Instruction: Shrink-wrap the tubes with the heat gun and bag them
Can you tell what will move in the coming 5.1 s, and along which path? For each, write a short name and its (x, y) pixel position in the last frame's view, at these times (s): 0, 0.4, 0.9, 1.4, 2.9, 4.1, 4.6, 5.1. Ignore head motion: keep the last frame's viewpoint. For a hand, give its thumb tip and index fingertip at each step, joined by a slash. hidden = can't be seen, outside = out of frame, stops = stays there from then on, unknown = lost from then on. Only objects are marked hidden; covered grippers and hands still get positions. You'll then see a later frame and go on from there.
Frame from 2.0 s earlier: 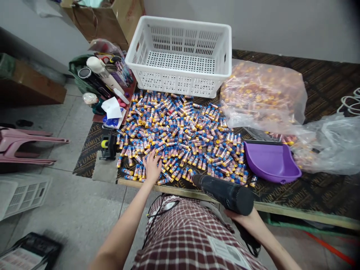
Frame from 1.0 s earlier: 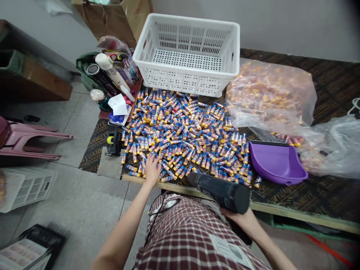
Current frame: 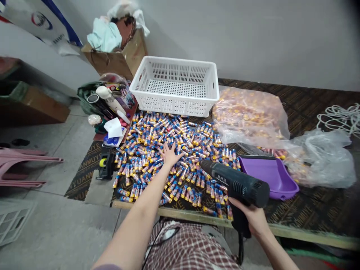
black heat gun: (239, 187) (239, 158) (208, 148) (193, 150) (199, 124) (162, 140) (162, 141) (231, 134)
left hand: (183, 153)/(175, 143) (198, 174)/(198, 162) (162, 177)/(165, 172) (148, 164)/(146, 159) (148, 145)/(137, 139) (138, 173)/(137, 168) (131, 179)/(126, 174) (171, 126)/(164, 121)
right hand: (229, 198)/(231, 194) (228, 167)/(232, 161) (203, 157)/(205, 150) (190, 161)/(191, 156) (193, 135)/(196, 132) (159, 149)/(162, 146) (158, 152)/(163, 147) (220, 141)/(227, 138)

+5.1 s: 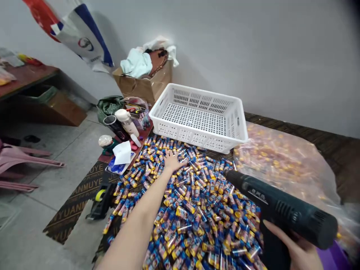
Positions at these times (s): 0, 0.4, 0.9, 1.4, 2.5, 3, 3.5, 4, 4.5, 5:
black heat gun: (281, 211) (227, 164) (189, 156) (225, 166) (247, 183) (264, 193) (281, 224) outside outside outside
pile of blue and yellow tubes: (188, 206) (185, 209) (189, 203) (184, 203) (189, 203) (191, 204) (189, 220) (247, 234) stops
left hand: (187, 162)/(179, 153) (197, 193)/(193, 176) (160, 216)/(163, 209) (166, 167)/(168, 165) (159, 158)/(157, 154) (167, 156)/(168, 162) (179, 200)/(178, 197) (168, 245)/(168, 236) unknown
right hand: (266, 221)/(270, 211) (220, 173)/(223, 170) (184, 167)/(185, 162) (214, 177)/(218, 171) (236, 192)/(241, 188) (253, 206)/(255, 197) (271, 249)/(268, 236) unknown

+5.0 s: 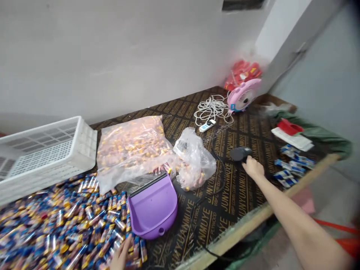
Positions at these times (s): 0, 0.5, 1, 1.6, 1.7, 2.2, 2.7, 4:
purple dustpan: (153, 208) (160, 210) (186, 215) (148, 232) (143, 234) (124, 241) (103, 243) (106, 249)
pile of blue and yellow tubes: (67, 229) (67, 229) (67, 229) outside outside outside (38, 263) (21, 263)
left hand: (127, 234)/(130, 235) (144, 236)/(142, 236) outside outside outside outside (30, 255)/(24, 257) (104, 247)/(96, 237)
right hand: (243, 162)/(247, 160) (211, 182)/(213, 174) (190, 209)/(194, 191) (148, 227)/(159, 212) (141, 233)/(153, 217) (121, 237)/(138, 223) (99, 245)/(118, 228) (235, 252)/(234, 244)

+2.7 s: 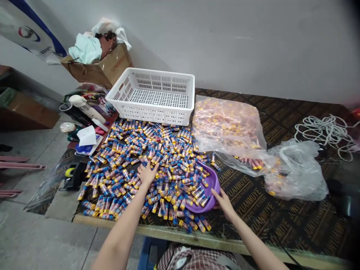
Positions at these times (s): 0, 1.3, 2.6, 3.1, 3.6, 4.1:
purple dustpan: (201, 187) (217, 196) hidden (206, 198) (206, 198) (203, 191)
large clear plastic bag: hidden hidden hidden (301, 238) (290, 227) (318, 238)
pile of blue and yellow tubes: (147, 169) (131, 160) stops
left hand: (157, 164)/(148, 162) (222, 195)/(213, 184) unknown
right hand: (213, 190)/(214, 185) outside/(303, 264) outside (302, 214)/(295, 211) (297, 228)/(291, 211) (254, 195)/(247, 191)

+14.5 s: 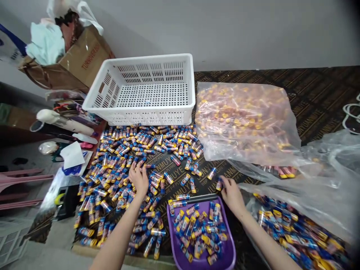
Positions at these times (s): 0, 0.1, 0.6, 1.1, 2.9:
purple dustpan: (201, 232) (201, 232) (201, 232) (201, 232) (221, 257)
pile of blue and yellow tubes: (127, 180) (125, 177) (128, 161) (131, 185) (124, 226)
left hand: (145, 169)/(143, 163) (143, 161)/(140, 156) (166, 134)/(161, 130) (189, 183)/(190, 174) (187, 246)/(186, 223)
right hand: (226, 193)/(220, 180) (212, 199)/(204, 186) (181, 132)/(186, 126) (190, 193)/(193, 180) outside/(258, 257)

